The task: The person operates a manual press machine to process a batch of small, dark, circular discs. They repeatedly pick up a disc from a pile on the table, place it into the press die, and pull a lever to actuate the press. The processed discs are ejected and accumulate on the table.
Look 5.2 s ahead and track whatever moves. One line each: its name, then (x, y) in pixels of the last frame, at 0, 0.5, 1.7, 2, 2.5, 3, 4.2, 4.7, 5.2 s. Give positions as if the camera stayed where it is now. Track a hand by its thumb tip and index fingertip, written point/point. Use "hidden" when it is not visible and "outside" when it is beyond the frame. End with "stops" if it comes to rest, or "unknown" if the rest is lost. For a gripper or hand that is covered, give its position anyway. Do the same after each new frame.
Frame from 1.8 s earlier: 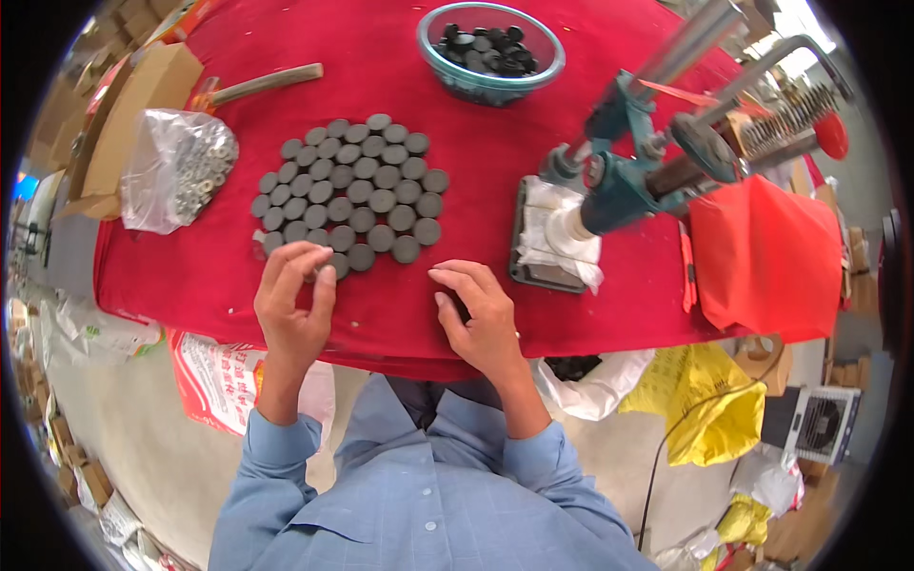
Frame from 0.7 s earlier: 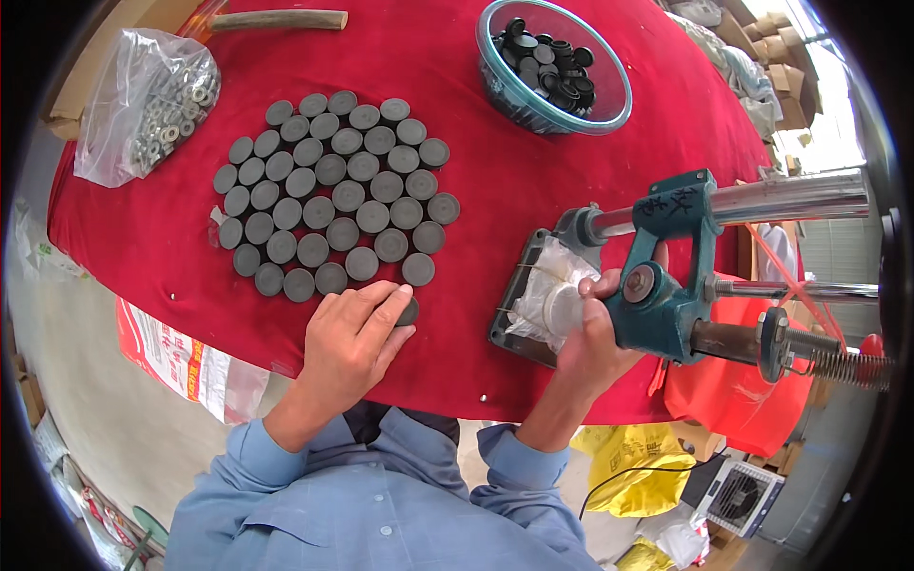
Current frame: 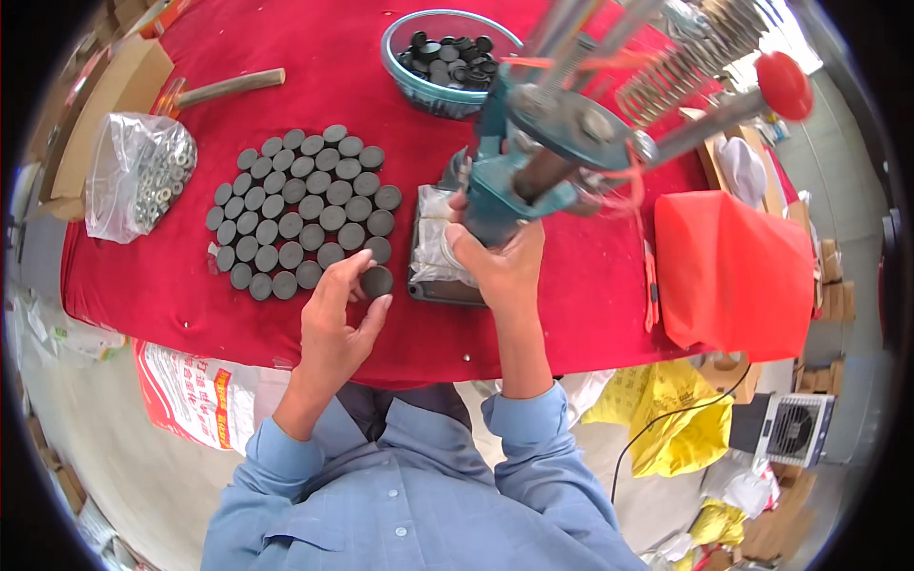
teal manual lever press: (514, 193) (485, 173) (491, 172) (513, 185) (513, 186) (493, 175) (498, 171) (508, 182) (511, 187)
dark round disc: (377, 281) (494, 276) hidden hidden (581, 295) stops
dark round disc: (377, 250) (377, 250) (378, 255) (440, 271) (486, 271) hidden (583, 304) stops
dark round disc: (380, 223) (380, 223) (380, 223) (380, 223) (381, 224) (382, 224) hidden hidden (584, 295)
dark round disc: (387, 197) (387, 197) (387, 197) (387, 197) (387, 197) (387, 197) (391, 188) (412, 232) (466, 256)
left hand: (380, 297)/(368, 251) (462, 258)/(455, 205) (386, 269)/(388, 244) (434, 265)/(407, 204) (455, 252)/(444, 202) (381, 243)/(396, 219) (389, 224)/(401, 192) (406, 238)/(402, 192) (463, 256)/(452, 200)
right hand: (447, 234)/(466, 194) (695, 226)/(707, 178) (557, 442)/(586, 451) (779, 291)/(777, 245) (779, 302)/(772, 276) (543, 445)/(587, 450) (535, 454)/(576, 447) (775, 294)/(777, 235) (774, 311)/(784, 256)

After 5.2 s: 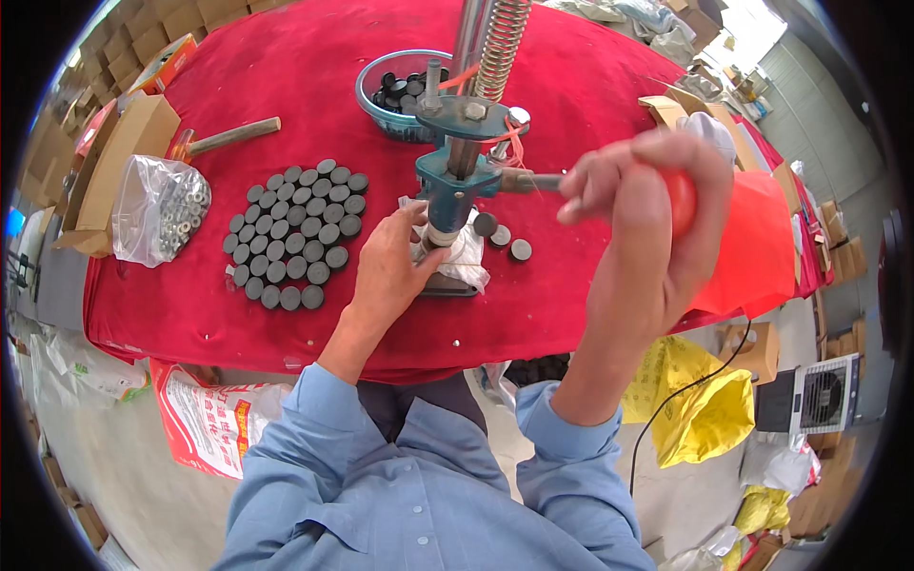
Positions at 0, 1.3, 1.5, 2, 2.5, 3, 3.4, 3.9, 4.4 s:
dark round disc: (431, 243) (488, 225) (500, 222) stops
dark round disc: (350, 226) (434, 244) (431, 241) hidden hidden hidden (486, 251) stops
dark round disc: (337, 257) (337, 257) (337, 257) (334, 257) (332, 257) (390, 256) (437, 244) hidden hidden
dark round disc: (328, 233) (328, 233) (328, 233) (328, 233) (328, 233) (328, 233) (328, 233) (341, 238) (391, 249)
left hand: (441, 255)/(423, 207) (442, 257)/(415, 196) (452, 252)/(419, 192) (382, 257)/(371, 221) (340, 280)/(341, 256) (391, 267)/(373, 220) (443, 253)/(421, 201) (344, 256)/(338, 230) (396, 265)/(383, 230)
right hand: (638, 176)/(644, 138) (639, 61)/(621, 37) (637, 120)/(641, 82) (499, 391)/(545, 384) (523, 418)/(546, 375) (614, 259)/(632, 212) (617, 246)/(637, 201) (519, 395)/(555, 373) (527, 399)/(558, 363)

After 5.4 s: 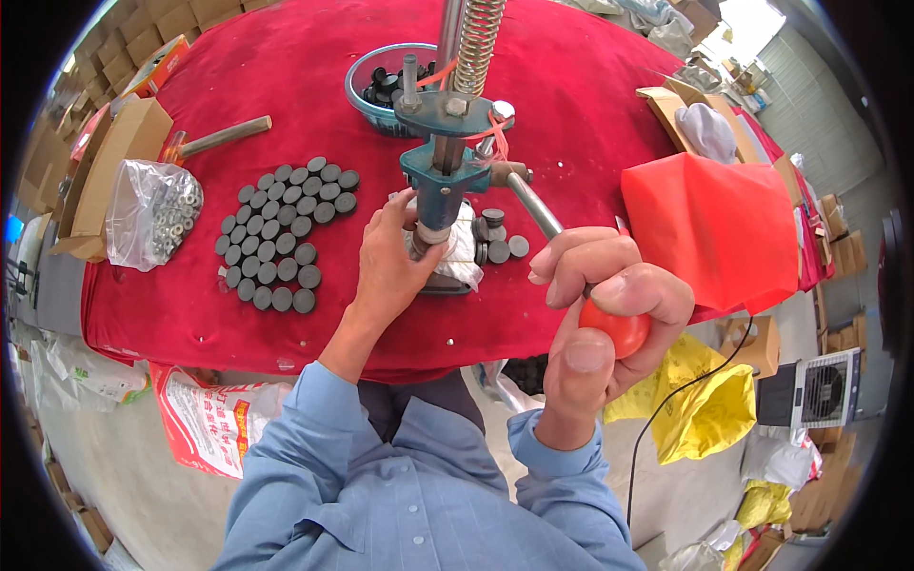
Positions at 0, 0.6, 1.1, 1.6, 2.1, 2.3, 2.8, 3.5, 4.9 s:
dark round disc: (306, 254) (306, 254) (309, 257) (321, 256) (426, 243) (427, 245) hidden hidden hidden
dark round disc: (308, 277) (308, 277) (308, 277) (308, 277) (308, 277) (308, 277) (316, 286) (435, 244) hidden
dark round disc: (324, 213) (324, 213) (324, 213) (324, 213) (324, 213) (324, 213) (324, 213) (324, 213) (425, 242)
left hand: (442, 247)/(414, 193) (433, 253)/(406, 205) (321, 272)/(308, 248) (329, 263)/(318, 242) (439, 249)/(420, 205) (431, 251)/(410, 210) (327, 291)/(318, 257) (431, 242)/(413, 200) (439, 248)/(422, 205)
right hand: (551, 345)/(612, 284) (530, 386)/(575, 348) (507, 403)/(551, 374) (508, 388)/(547, 363) (612, 184)/(627, 146) (533, 357)/(585, 320) (519, 370)/(564, 341) (587, 262)/(629, 208) (684, 65)/(597, 75)

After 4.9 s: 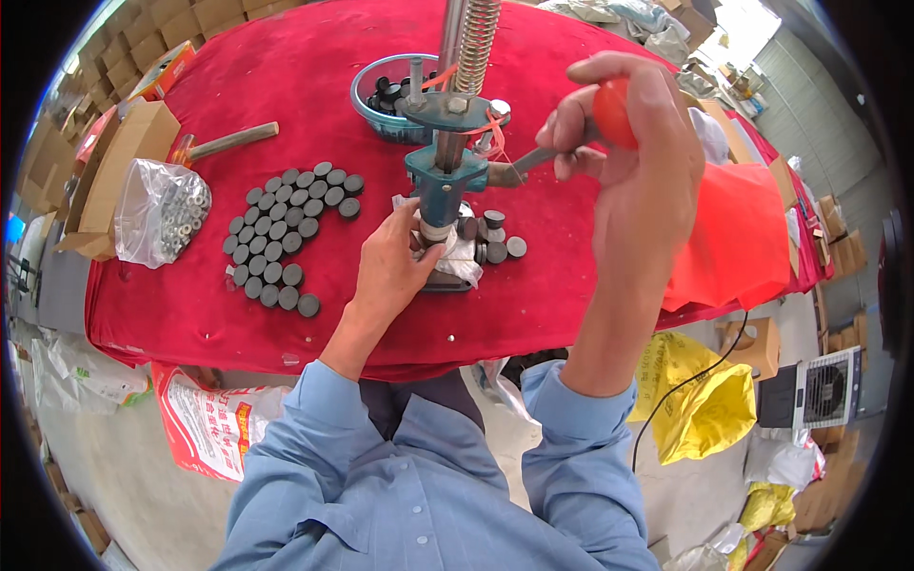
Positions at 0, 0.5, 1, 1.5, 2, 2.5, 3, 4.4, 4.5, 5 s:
dark round disc: (348, 207) (352, 211) (392, 242) (428, 242) hidden hidden hidden hidden hidden hidden
dark round disc: (308, 305) (308, 305) (308, 305) (308, 305) (312, 307) (365, 275) (428, 244) hidden hidden hidden
dark round disc: (288, 298) (288, 298) (288, 298) (288, 298) (288, 298) (288, 298) (288, 298) (412, 241) (421, 238) hidden
left hand: (440, 248)/(424, 207) (360, 216)/(358, 194) (398, 255)/(388, 218) (443, 248)/(421, 200) (325, 317)/(320, 294) (384, 285)/(353, 236) (449, 246)/(418, 195) (421, 251)/(400, 207) (430, 251)/(409, 207) (401, 253)/(385, 221)
right hand: (653, 65)/(579, 79) (544, 392)/(520, 357) (565, 358)/(535, 329) (628, 257)/(570, 235) (547, 384)/(524, 346) (553, 384)/(529, 341) (641, 210)/(583, 200) (639, 180)/(579, 178) (648, 183)/(588, 180) (590, 351)/(549, 296)

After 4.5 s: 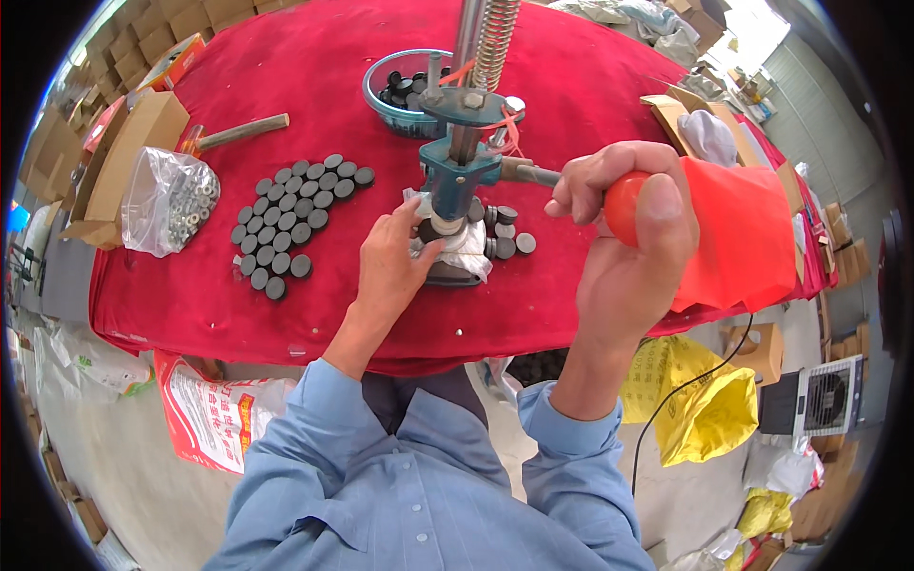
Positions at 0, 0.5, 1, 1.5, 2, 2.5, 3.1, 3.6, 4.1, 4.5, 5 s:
dark round disc: (300, 266) (300, 266) (304, 279) (419, 235) (436, 235) hidden hidden hidden hidden hidden hidden
dark round disc: (274, 287) (274, 287) (274, 287) (274, 287) (274, 287) (272, 289) (370, 262) (375, 262) (381, 262) (386, 263) (413, 242)
dark round disc: (260, 278) (260, 278) (260, 278) (260, 278) (260, 278) (259, 278) (348, 264) (418, 230) (440, 234) hidden hidden
left hand: (438, 245)/(417, 201) (409, 246)/(394, 214) (306, 291)/(301, 262) (420, 250)/(406, 201) (445, 240)/(428, 197) (272, 289)/(247, 268) (351, 278)/(345, 260) (415, 241)/(401, 207) (435, 243)/(416, 202) (387, 282)/(383, 261) (418, 255)/(399, 219)
right hand: (658, 175)/(598, 172) (599, 341)/(559, 287) (562, 386)/(535, 335) (637, 235)/(583, 218) (624, 299)/(575, 253) (560, 381)/(532, 334) (623, 291)/(569, 250) (651, 146)/(588, 160) (576, 344)/(544, 298) (566, 368)/(533, 321) (576, 360)/(541, 310)

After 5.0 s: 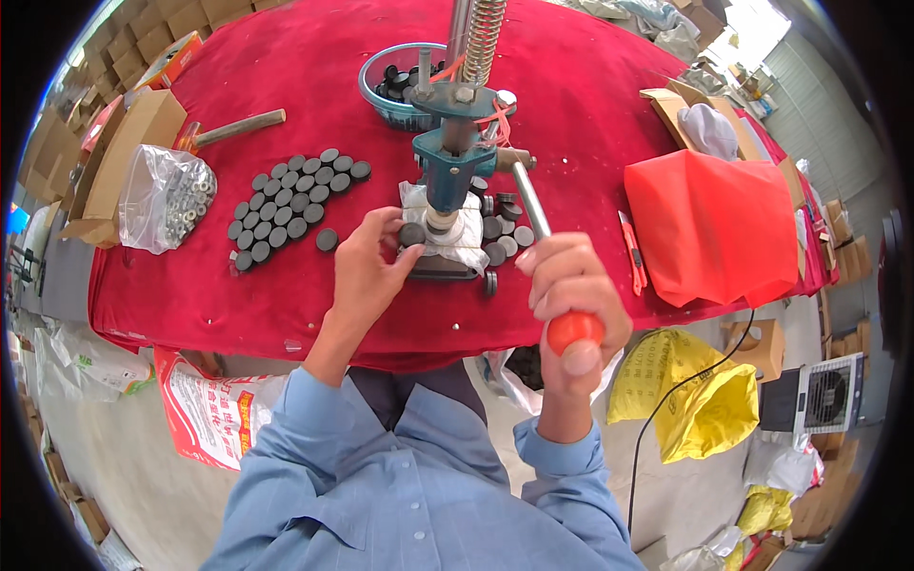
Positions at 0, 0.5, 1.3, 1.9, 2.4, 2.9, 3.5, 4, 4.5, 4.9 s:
dark round disc: (411, 236) (433, 228) hidden hidden hidden hidden hidden hidden hidden hidden
dark round disc: (327, 240) (327, 240) (331, 249) (427, 225) hidden hidden hidden hidden hidden hidden
dark round disc: (313, 213) (313, 213) (313, 213) (313, 213) (340, 220) (369, 228) (433, 226) hidden hidden hidden
dark round disc: (296, 227) (296, 227) (296, 227) (296, 227) (296, 227) (296, 227) (296, 227) (304, 231) (411, 226) (433, 226)
left hand: (417, 249)/(398, 211) (445, 233)/(428, 187) (340, 254)/(337, 229) (435, 239)/(418, 189) (347, 222)/(335, 197) (382, 240)/(366, 203) (445, 237)/(423, 188) (312, 245)/(307, 220) (419, 242)/(398, 193) (448, 235)/(424, 181)
right hand: (575, 355)/(540, 304) (658, 97)/(582, 135) (554, 384)/(523, 331) (658, 133)/(581, 160) (553, 386)/(517, 335) (636, 242)/(570, 227) (615, 304)/(554, 271) (555, 377)/(525, 324) (666, 104)/(583, 149) (660, 161)/(577, 180)

